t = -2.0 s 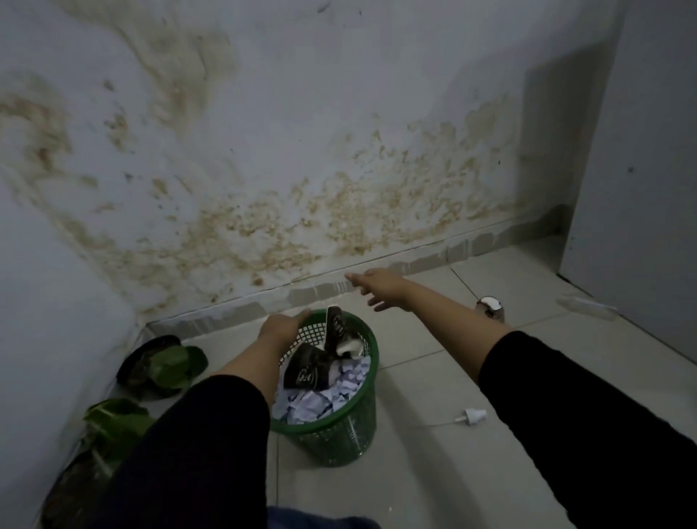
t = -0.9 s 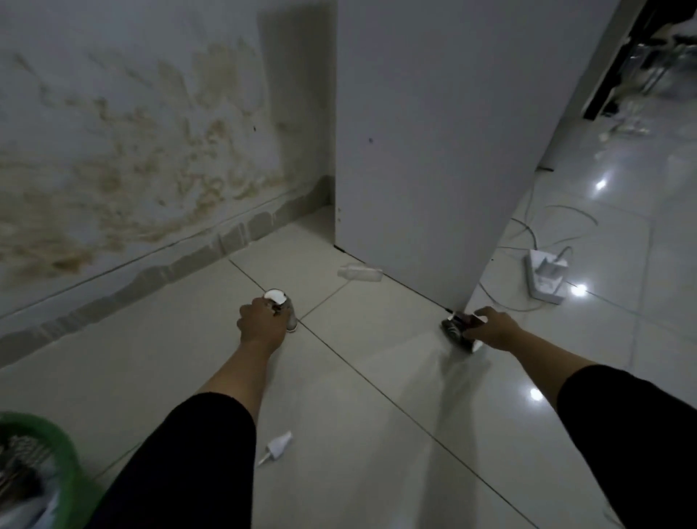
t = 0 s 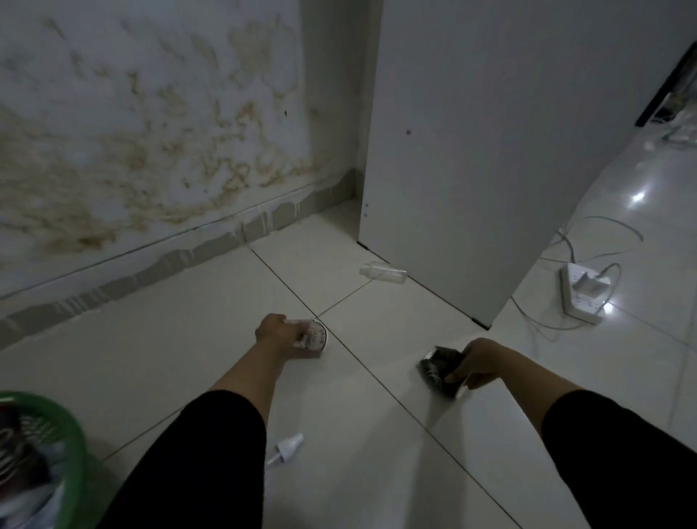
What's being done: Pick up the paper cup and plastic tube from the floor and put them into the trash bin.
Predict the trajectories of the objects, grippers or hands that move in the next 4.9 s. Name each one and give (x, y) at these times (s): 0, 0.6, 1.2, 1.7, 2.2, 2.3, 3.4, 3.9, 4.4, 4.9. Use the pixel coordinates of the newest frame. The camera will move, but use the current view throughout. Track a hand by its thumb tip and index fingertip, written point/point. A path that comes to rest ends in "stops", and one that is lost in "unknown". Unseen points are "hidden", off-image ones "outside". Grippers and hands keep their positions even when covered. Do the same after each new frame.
light patterned paper cup: (307, 336) (192, 285) outside outside outside outside outside stops
dark brown paper cup: (443, 371) (268, 278) outside outside outside outside (5, 502) stops
white spray pump with tube: (285, 449) (285, 449) (285, 449) (285, 449) (285, 449) (285, 449) (285, 449) (296, 447) (317, 345) (317, 341)
left hand: (310, 324)/(286, 319) (177, 257)/(173, 266) outside outside outside outside (267, 389)/(255, 390) (298, 458)/(299, 436) (313, 356)/(323, 342) (315, 344)/(319, 335)
right hand: (449, 384)/(467, 376) (263, 298)/(294, 264) outside outside outside outside (327, 326)/(326, 323) (382, 337)/(381, 332) (385, 309)/(398, 286) (381, 287)/(391, 261)

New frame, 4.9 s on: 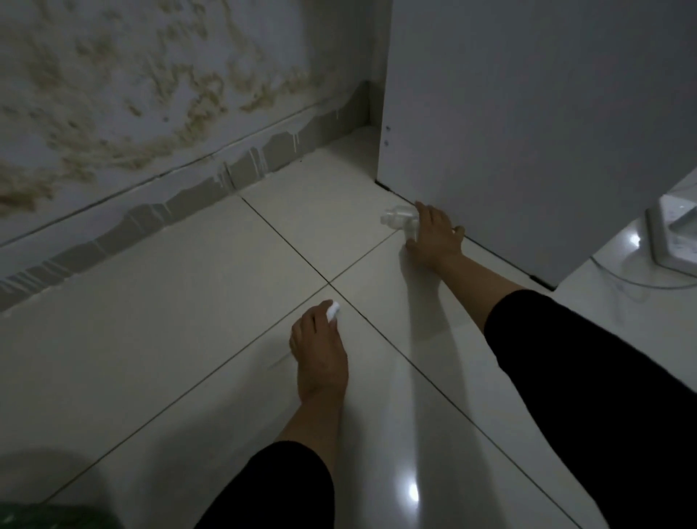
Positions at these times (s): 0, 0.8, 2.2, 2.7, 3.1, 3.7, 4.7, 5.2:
white spray pump with tube: (331, 313) (318, 327) hidden outside outside stops
small clear plastic bottle: (404, 219) (432, 316) hidden outside outside outside hidden hidden
green mesh trash bin: (49, 517) (49, 517) (49, 517) (49, 517) (49, 517) (49, 517) (24, 514) outside
right hand: (410, 239)/(421, 204) (435, 329)/(448, 303) unknown

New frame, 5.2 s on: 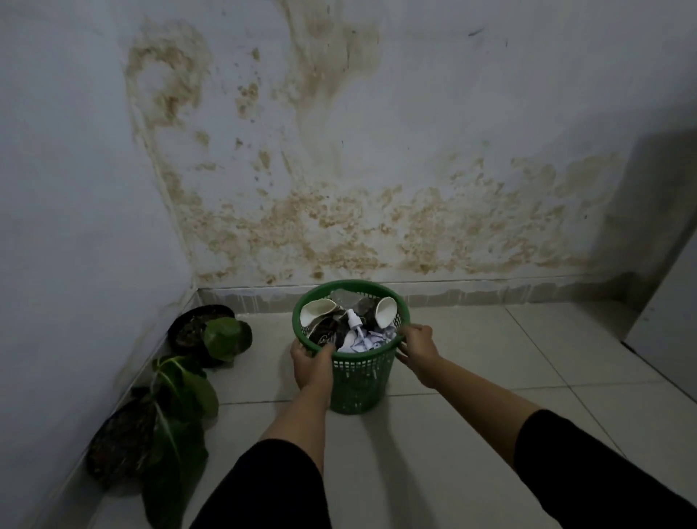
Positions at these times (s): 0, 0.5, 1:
green mesh trash bin: (353, 346) (334, 315) (329, 299)
left hand: (333, 347)/(308, 336) (335, 323)/(295, 313) (326, 302)/(291, 295)
right hand: (394, 331)/(402, 331) (358, 315)/(370, 316) (346, 295)/(358, 298)

